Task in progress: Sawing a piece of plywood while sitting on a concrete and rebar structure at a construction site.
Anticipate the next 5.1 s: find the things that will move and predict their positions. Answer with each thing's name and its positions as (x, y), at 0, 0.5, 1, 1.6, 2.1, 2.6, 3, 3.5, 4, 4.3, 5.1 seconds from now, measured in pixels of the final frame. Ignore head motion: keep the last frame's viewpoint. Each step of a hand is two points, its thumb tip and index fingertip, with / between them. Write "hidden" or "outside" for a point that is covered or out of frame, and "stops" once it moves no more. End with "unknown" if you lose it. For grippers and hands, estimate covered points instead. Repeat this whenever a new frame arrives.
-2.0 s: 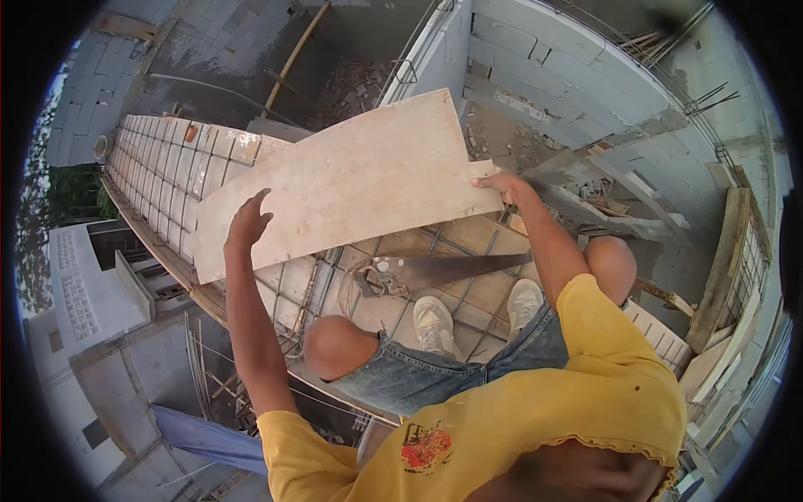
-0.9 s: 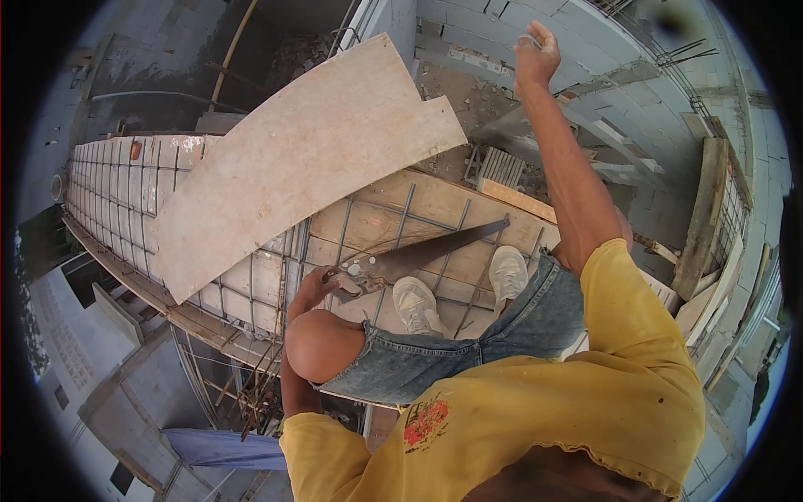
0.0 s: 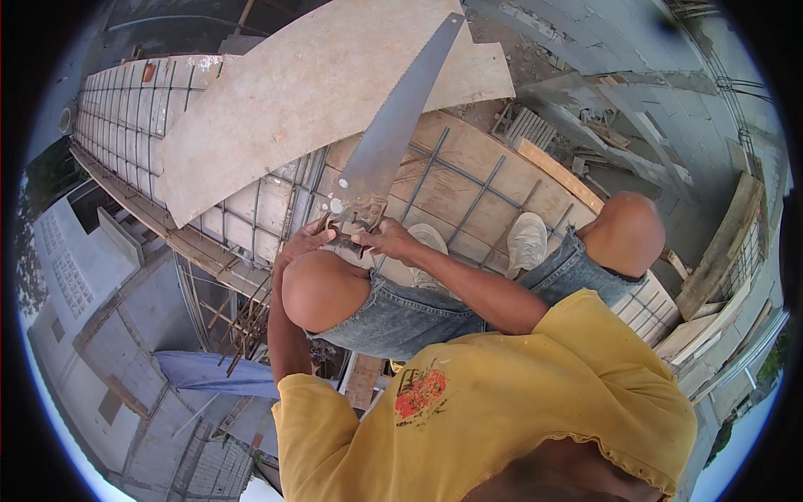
plywood sheet: (320, 98) (320, 98) (320, 87) (318, 84) (312, 86) (319, 84) (324, 83) (331, 82) hidden hidden (328, 78)
hand saw: (383, 148) (492, 65) (542, 105) (500, 94) (504, 113) (512, 138) (502, 133) (508, 151) (510, 168) (502, 62) (505, 129)
left hand: (340, 234)/(345, 226) (277, 245)/(249, 210) (393, 99)/(359, 67) (395, 104)/(357, 71) (392, 109)/(356, 76) unknown
right hand: (352, 238)/(358, 227) (509, 139)/(512, 145) (568, 175)/(583, 163) (504, 161)/(524, 152) (522, 179)/(535, 176) (536, 207)/(561, 188) (515, 197)/(531, 173) (523, 222)/(542, 197) (523, 236)/(541, 212) (512, 98)/(525, 83) (522, 186)/(538, 164)

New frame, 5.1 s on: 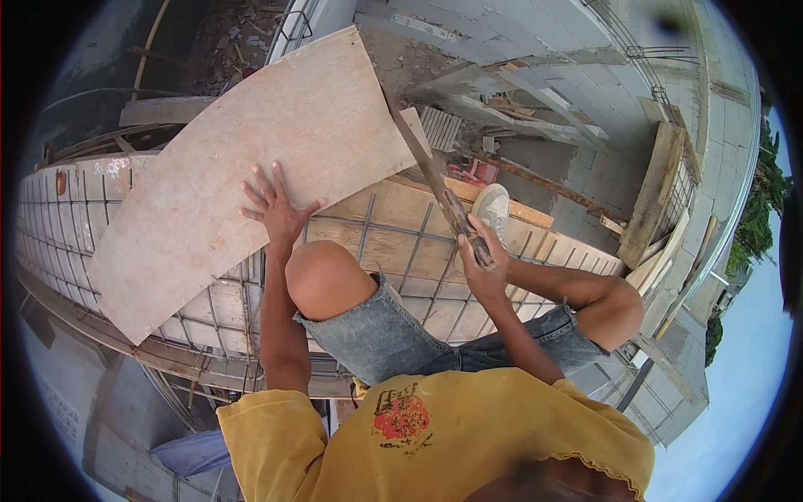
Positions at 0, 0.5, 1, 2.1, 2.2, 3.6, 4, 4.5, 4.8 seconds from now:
hand saw: (437, 186) (432, 169) (428, 160) (417, 116) (437, 204) (418, 138) (425, 114) (460, 182) (459, 207)
right hand: (462, 238)/(473, 214) (456, 218)/(464, 195) (441, 199)/(450, 178) (431, 157)/(439, 135) (462, 260)/(469, 235) (425, 170)/(434, 148) (431, 151)/(441, 131) (489, 228)/(500, 206) (482, 276)/(495, 246)

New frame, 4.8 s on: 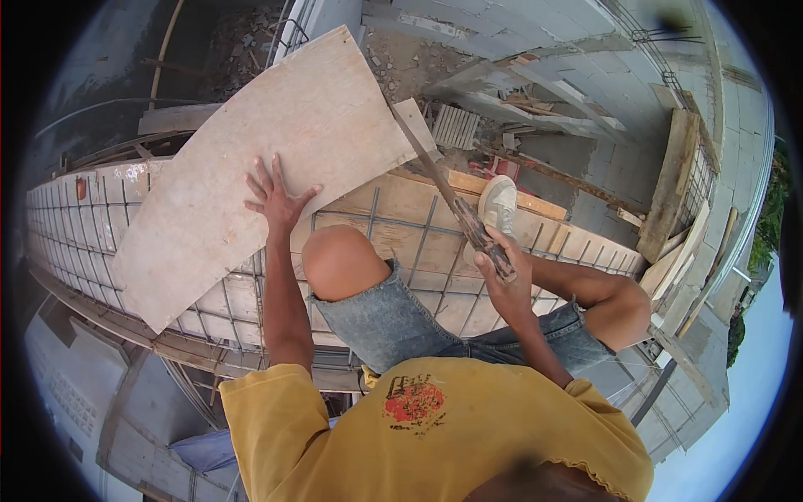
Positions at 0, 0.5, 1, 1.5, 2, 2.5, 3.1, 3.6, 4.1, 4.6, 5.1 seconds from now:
hand saw: (452, 198) (447, 198) (425, 154) (418, 158) (425, 173) (438, 202) (403, 121) (440, 211) (439, 204) (450, 221) (444, 212)
right hand: (477, 267)/(491, 236) (480, 265)/(492, 241) (446, 192)/(455, 176) (437, 200)/(447, 182) (445, 222)/(453, 204) (462, 239)/(471, 218) (411, 137)/(421, 124) (463, 268)/(472, 244) (464, 261)/(472, 237) (477, 282)/(488, 259) (464, 265)/(474, 241)

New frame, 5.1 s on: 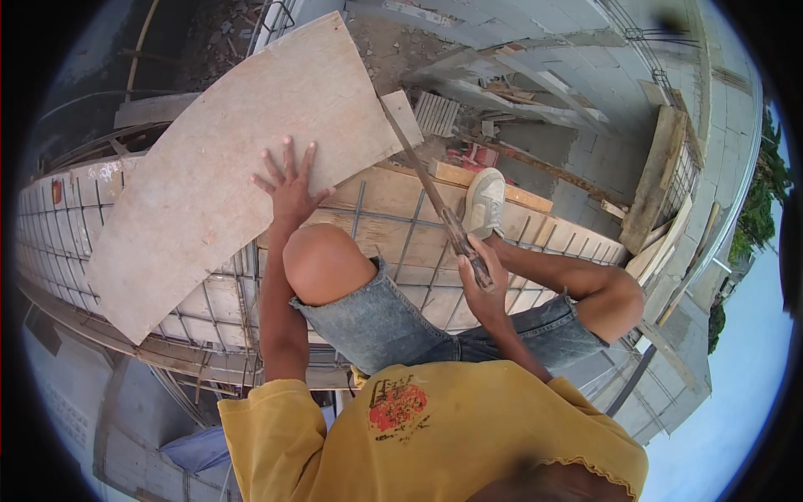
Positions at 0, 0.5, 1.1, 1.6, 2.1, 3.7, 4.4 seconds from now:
hand saw: (439, 203) (440, 208) (457, 238) (452, 231) (457, 235) (481, 192) (460, 237)
right hand: (460, 260)/(471, 235) (462, 265)/(473, 241) (486, 300)/(497, 279) (479, 292)/(488, 268) (492, 314)/(503, 292) (504, 263)/(517, 245) (496, 323)/(514, 290)

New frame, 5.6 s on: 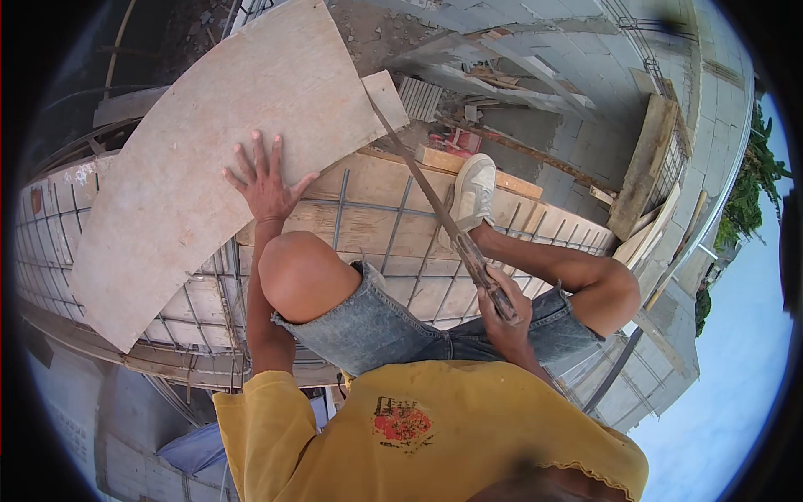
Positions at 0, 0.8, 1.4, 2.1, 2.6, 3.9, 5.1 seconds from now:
plywood sheet: (226, 154) (235, 147) (234, 149) hidden hidden hidden (242, 143)
hand saw: (445, 220) (410, 131) (434, 192) (449, 223) (456, 244) (421, 148) (420, 134)
right hand: (476, 276)/(484, 251) (430, 181)/(438, 155) (457, 251)/(466, 228) (483, 289)/(492, 266) (481, 305)/(492, 283) (445, 194)/(453, 170) (441, 178)/(450, 154)

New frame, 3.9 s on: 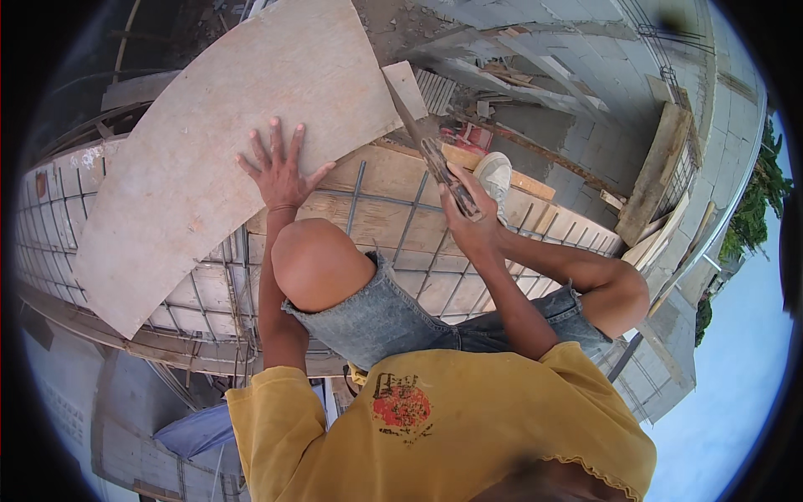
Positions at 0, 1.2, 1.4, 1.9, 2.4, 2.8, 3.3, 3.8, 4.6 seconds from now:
plywood sheet: hidden (238, 141) (237, 143) (234, 147) (228, 153) (223, 152) (224, 153) (225, 153) (218, 155)
hand saw: (423, 144) (422, 131) (425, 155) (415, 134) (407, 124) (450, 208) (459, 240) (459, 229) (509, 115)
right hand: (448, 192)/(455, 167) (444, 176)/(453, 151) (452, 212)/(459, 186) (436, 184)/(443, 156) (430, 178)/(439, 153) (475, 261)/(483, 235) (491, 304)/(500, 282) (488, 290)/(497, 264) (506, 165)/(517, 140)

